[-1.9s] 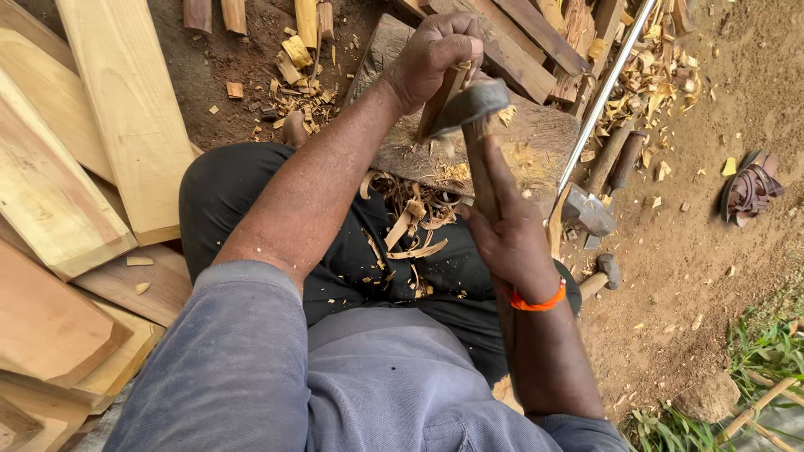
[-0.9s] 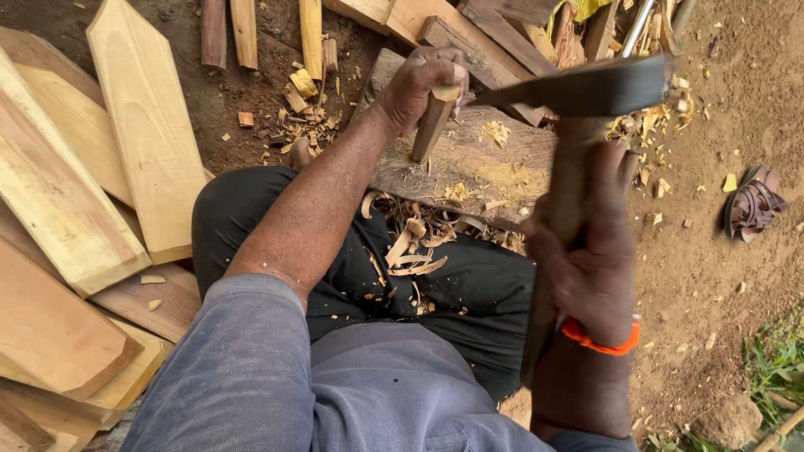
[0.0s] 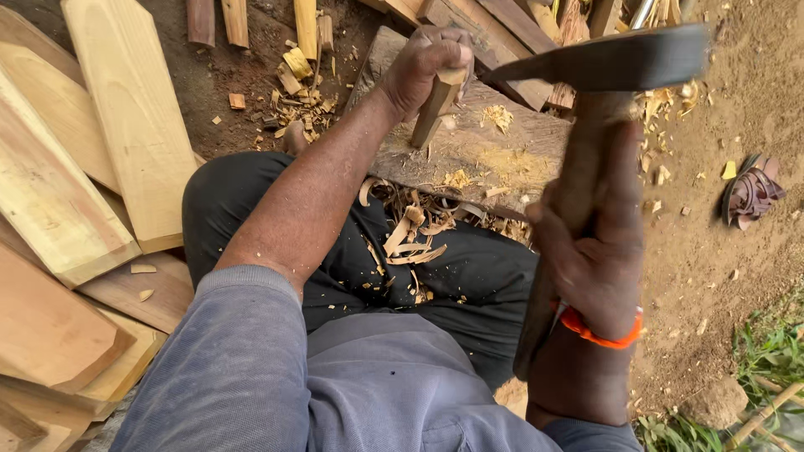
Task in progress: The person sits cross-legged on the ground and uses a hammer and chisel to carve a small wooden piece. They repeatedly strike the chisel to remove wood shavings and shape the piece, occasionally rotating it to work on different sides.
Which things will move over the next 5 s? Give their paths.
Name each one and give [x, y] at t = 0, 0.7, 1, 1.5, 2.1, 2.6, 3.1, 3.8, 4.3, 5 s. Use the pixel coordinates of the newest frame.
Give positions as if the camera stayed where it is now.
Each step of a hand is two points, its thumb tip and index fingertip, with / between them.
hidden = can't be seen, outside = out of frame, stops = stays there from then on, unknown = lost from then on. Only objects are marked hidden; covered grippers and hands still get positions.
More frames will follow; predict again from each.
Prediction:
small wooden peg: [436, 108] [440, 106] [438, 110] [439, 108] [428, 111] [435, 110] [433, 113] [441, 113] [437, 103] [433, 91]
wooden-handled adze hammer: [587, 163] [492, 172] [568, 179] [540, 172] [470, 192] [482, 189] [517, 169] [567, 159] [490, 168] [527, 156]
left hand: [464, 60]/[461, 72] [465, 53]/[463, 66] [457, 56]/[456, 69] [458, 53]/[458, 64] [450, 42]/[454, 51] [460, 52]/[459, 63] [470, 61]/[465, 70] [475, 64]/[468, 74] [463, 52]/[461, 62] [454, 41]/[460, 49]
right hand: [522, 218]/[605, 135] [483, 212]/[529, 137] [518, 224]/[584, 150] [502, 218]/[552, 145] [465, 224]/[490, 156] [469, 235]/[501, 160] [512, 213]/[577, 124] [536, 217]/[617, 136] [476, 215]/[509, 136] [498, 207]/[548, 131]

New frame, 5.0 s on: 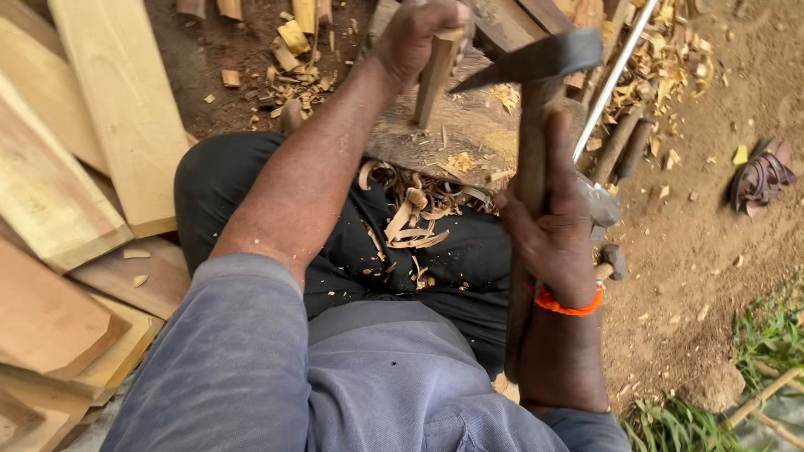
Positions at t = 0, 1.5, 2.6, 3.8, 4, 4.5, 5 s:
small wooden peg: [436, 78] [447, 100] [442, 89] [446, 87] [447, 83] [451, 101] [454, 92]
wooden-handled adze hammer: [534, 148] [547, 158] [584, 144] [490, 178] [498, 164] [554, 157] [519, 168]
left hand: [460, 24]/[465, 34] [480, 53]/[473, 59] [468, 40]/[469, 46] [471, 29]/[460, 32] [473, 26]/[470, 43] [484, 48]/[478, 62] [480, 37]/[472, 48]
right hand: [501, 200]/[557, 122] [528, 203]/[614, 118] [530, 200]/[606, 119] [466, 212]/[498, 145] [479, 209]/[520, 134] [519, 205]/[590, 116] [492, 213]/[539, 135]

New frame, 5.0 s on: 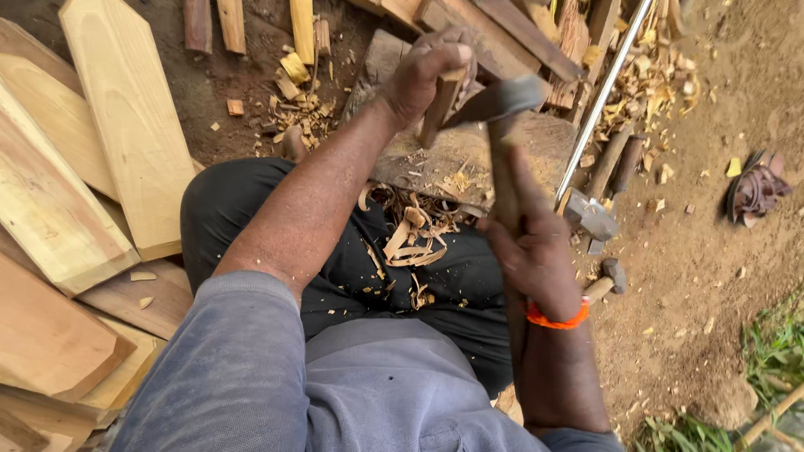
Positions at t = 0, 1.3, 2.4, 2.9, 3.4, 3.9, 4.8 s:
wooden-handled adze hammer: [506, 177] [480, 179] [520, 168] [495, 172] [500, 167] [496, 177] [479, 191]
left hand: [461, 54]/[456, 65] [446, 47]/[448, 59] [459, 54]/[458, 75] [457, 51]/[458, 71] [442, 42]/[446, 63] [440, 41]/[449, 63] [447, 43]/[448, 55]
right hand: [483, 222]/[523, 144] [463, 218]/[490, 140] [520, 210]/[591, 128] [483, 209]/[519, 128] [481, 210]/[516, 133] [477, 221]/[507, 150] [461, 226]/[486, 159]

